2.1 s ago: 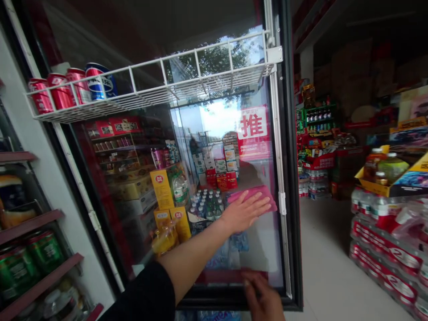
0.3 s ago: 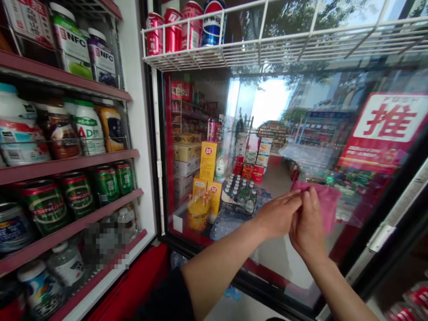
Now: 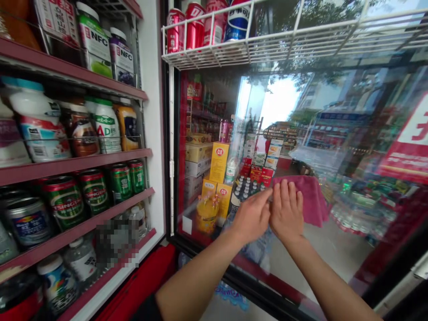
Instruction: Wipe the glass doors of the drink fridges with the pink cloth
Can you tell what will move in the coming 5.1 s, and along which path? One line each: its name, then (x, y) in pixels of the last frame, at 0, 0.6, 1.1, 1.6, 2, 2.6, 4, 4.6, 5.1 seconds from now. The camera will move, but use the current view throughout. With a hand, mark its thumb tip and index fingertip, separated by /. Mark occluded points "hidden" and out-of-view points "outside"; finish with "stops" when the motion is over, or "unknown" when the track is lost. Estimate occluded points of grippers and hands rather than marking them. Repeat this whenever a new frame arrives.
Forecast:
pink cloth: (302, 200) (212, 178) (320, 160) (287, 141) (225, 116) (192, 164) (259, 276) outside outside
left hand: (266, 205)/(275, 190) (191, 204)/(193, 197) (216, 200)/(215, 184) (206, 202)/(205, 187) (197, 205)/(196, 191) (188, 217)/(185, 203) (234, 268)/(236, 263) outside outside
right hand: (270, 202)/(278, 186) (205, 193)/(196, 184) (304, 178)/(305, 155) (264, 156)/(276, 129) (212, 134)/(211, 108) (184, 179)/(178, 162) (276, 264)/(255, 251) outside outside

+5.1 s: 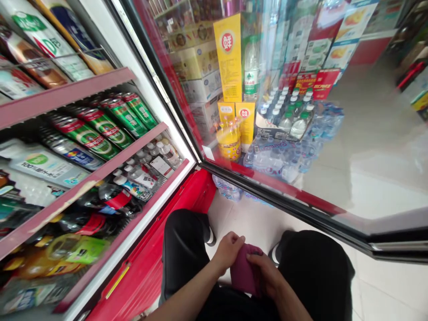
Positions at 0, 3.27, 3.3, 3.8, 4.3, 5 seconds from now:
pink cloth: (247, 268) outside outside outside hidden hidden
red-framed glass fridge door: (288, 98) outside outside hidden hidden hidden
left hand: (245, 235)/(240, 244) outside/(389, 284) outside/(398, 286) unknown
right hand: (245, 255)/(241, 251) outside outside outside unknown

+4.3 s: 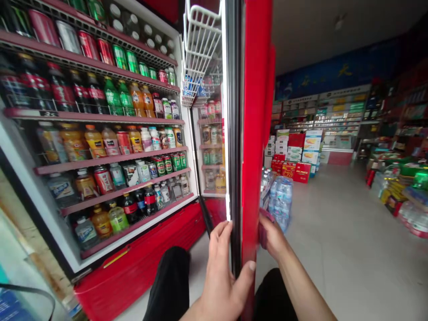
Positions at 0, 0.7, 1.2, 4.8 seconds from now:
pink cloth: (264, 229) (188, 245) (134, 246) hidden
red-framed glass fridge door: (231, 125) (160, 134) (118, 136) (119, 135)
left hand: (245, 262)/(231, 227) (141, 258)/(130, 247) (74, 262)/(41, 251) (50, 204)/(24, 200)
right hand: (256, 212)/(251, 213) (176, 240)/(177, 236) (112, 256)/(122, 246) unknown

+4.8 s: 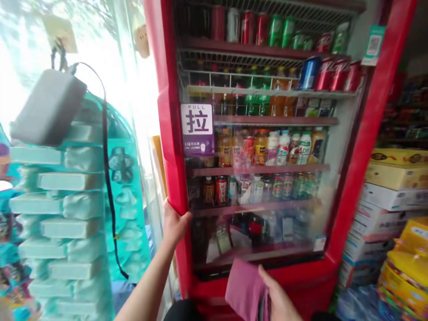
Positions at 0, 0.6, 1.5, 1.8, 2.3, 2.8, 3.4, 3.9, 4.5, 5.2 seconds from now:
pink cloth: hidden (204, 148) (204, 162) (195, 128) (220, 125) (240, 128) (201, 114) (246, 111) (270, 124) (237, 120)
red-framed glass fridge door: (267, 138) (284, 119) stops
left hand: (188, 211)/(175, 198) (188, 211)/(172, 197) (194, 178)/(193, 160) (189, 144)/(190, 130) (215, 143)/(216, 126) (231, 141)/(235, 126) (189, 129)/(192, 113) (239, 125)/(242, 112) (260, 129)/(263, 118) (240, 135)/(240, 114)

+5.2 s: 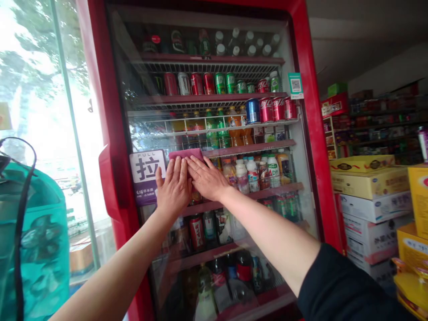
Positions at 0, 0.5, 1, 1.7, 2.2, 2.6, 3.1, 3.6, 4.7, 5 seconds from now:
pink cloth: (186, 164) (224, 159) (168, 166) (239, 163) (218, 165) (265, 153) (269, 142) (289, 169) (304, 160) (308, 192)
left hand: (190, 178)/(186, 158) (227, 171)/(223, 152) (180, 180)/(181, 159) (254, 172)/(252, 152) (233, 173)/(228, 153) (278, 168)/(277, 148) (284, 154)/(279, 134) (297, 185)/(302, 167) (317, 176)/(317, 157) (313, 209)/(321, 192)
right hand: (193, 177)/(183, 164) (234, 174)/(229, 160) (187, 182)/(176, 168) (266, 196)/(267, 176) (297, 223)/(302, 204) (309, 250)/(313, 229) (323, 256)/(319, 242) (329, 255)/(322, 248) (339, 246)/(344, 231) (365, 246)/(366, 234)

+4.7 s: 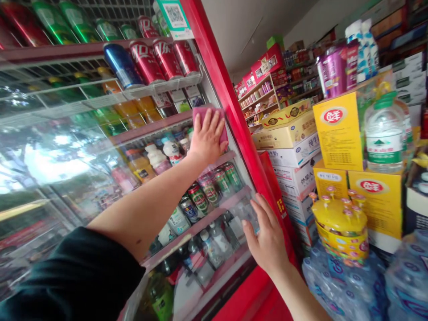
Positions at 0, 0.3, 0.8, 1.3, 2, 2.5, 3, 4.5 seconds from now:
pink cloth: (210, 129) (226, 165) (216, 155) (171, 128) (139, 153) (172, 209) (70, 199) (62, 265)
left hand: (227, 144)/(224, 121) (233, 182)/(238, 160) (230, 173)/(231, 149) (203, 144)/(189, 115) (173, 164)/(157, 134) (186, 223)/(186, 197) (122, 201)/(87, 178) outside
right hand: (247, 220)/(251, 201) (267, 212)/(269, 196) (262, 213)/(261, 202) (252, 217)/(249, 211) (240, 224)/(236, 220) (225, 233)/(222, 229) (198, 274)/(192, 272) (64, 291)/(12, 293)

